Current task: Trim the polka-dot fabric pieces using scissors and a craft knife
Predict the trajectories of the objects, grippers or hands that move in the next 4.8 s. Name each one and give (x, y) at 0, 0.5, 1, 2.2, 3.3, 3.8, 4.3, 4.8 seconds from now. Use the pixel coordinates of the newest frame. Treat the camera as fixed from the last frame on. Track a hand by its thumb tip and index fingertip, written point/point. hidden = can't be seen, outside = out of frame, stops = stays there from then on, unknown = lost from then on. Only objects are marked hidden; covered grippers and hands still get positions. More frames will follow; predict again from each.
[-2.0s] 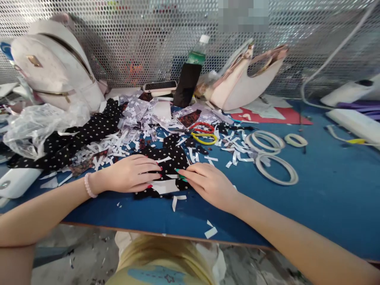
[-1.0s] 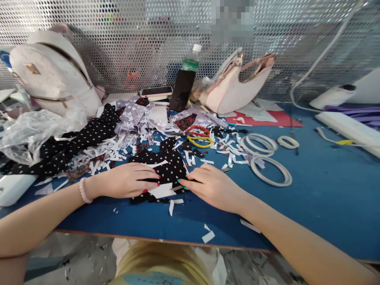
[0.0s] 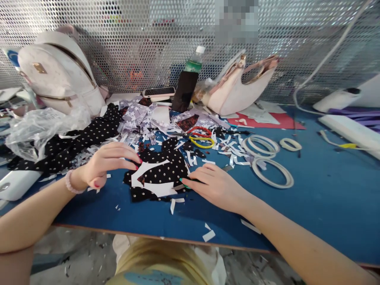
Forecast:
left hand: (99, 187)/(141, 172) (145, 199)/(165, 191) stops

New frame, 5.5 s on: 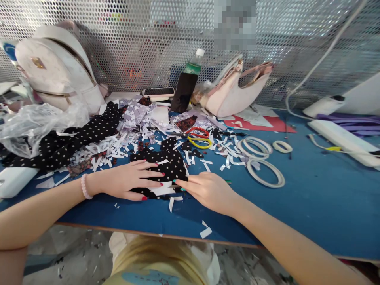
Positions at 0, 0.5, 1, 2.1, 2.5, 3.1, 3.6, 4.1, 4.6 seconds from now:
right hand: (186, 184)/(176, 182) (186, 183)/(177, 181) (186, 187)/(176, 184) (176, 186)/(168, 186) stops

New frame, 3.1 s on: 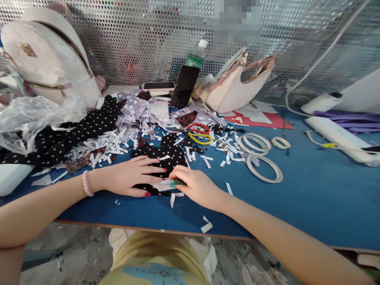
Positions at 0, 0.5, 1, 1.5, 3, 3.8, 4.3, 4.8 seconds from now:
green craft knife: (176, 182) (175, 182) (176, 180) (177, 183) (184, 181) stops
right hand: (176, 181)/(169, 182) (175, 181)/(168, 182) (176, 181)/(169, 181) (177, 181)/(169, 182) (182, 178)/(191, 183) stops

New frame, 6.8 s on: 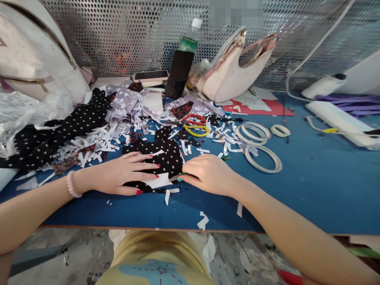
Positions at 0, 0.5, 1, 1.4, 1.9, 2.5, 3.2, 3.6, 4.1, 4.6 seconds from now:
green craft knife: (179, 177) (179, 179) (180, 176) (180, 176) (179, 176) (179, 176) (178, 182) (180, 186) (176, 188) (184, 192)
right hand: (178, 175)/(188, 178) (177, 178)/(189, 180) (178, 175)/(189, 178) (177, 175)/(188, 177) (177, 175)/(190, 178) (176, 176)/(189, 178) (175, 182)/(187, 182) (176, 184)/(171, 177) (178, 181)/(169, 185) (179, 190)/(185, 192)

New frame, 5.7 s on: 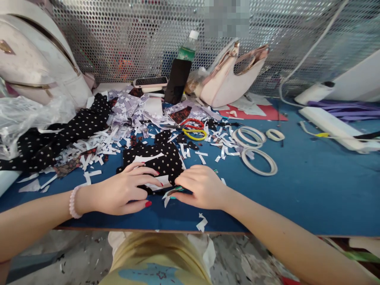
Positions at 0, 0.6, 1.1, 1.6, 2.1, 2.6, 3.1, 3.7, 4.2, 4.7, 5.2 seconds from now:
green craft knife: (178, 189) (175, 178) (174, 178) (174, 178) (172, 179) (173, 171) (173, 171) (173, 175) (172, 178) stops
left hand: (146, 200)/(140, 207) (141, 187)/(155, 175) (142, 187)/(156, 174) (142, 186)/(156, 174) (141, 186)/(156, 174) (142, 188)/(167, 182) (145, 187)/(164, 183) (145, 186)/(164, 183) (146, 187)/(158, 182) stops
right hand: (171, 193)/(179, 189) (176, 173)/(182, 178) (175, 175)/(181, 178) (175, 174)/(181, 178) (172, 175)/(179, 179) (177, 167)/(181, 172) (177, 168)/(181, 172) (175, 171)/(180, 175) (173, 175)/(179, 179) stops

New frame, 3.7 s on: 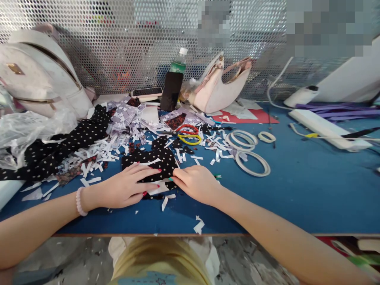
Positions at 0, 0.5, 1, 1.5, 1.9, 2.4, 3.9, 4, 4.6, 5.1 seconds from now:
right hand: (172, 176)/(177, 180) (170, 180)/(176, 183) stops

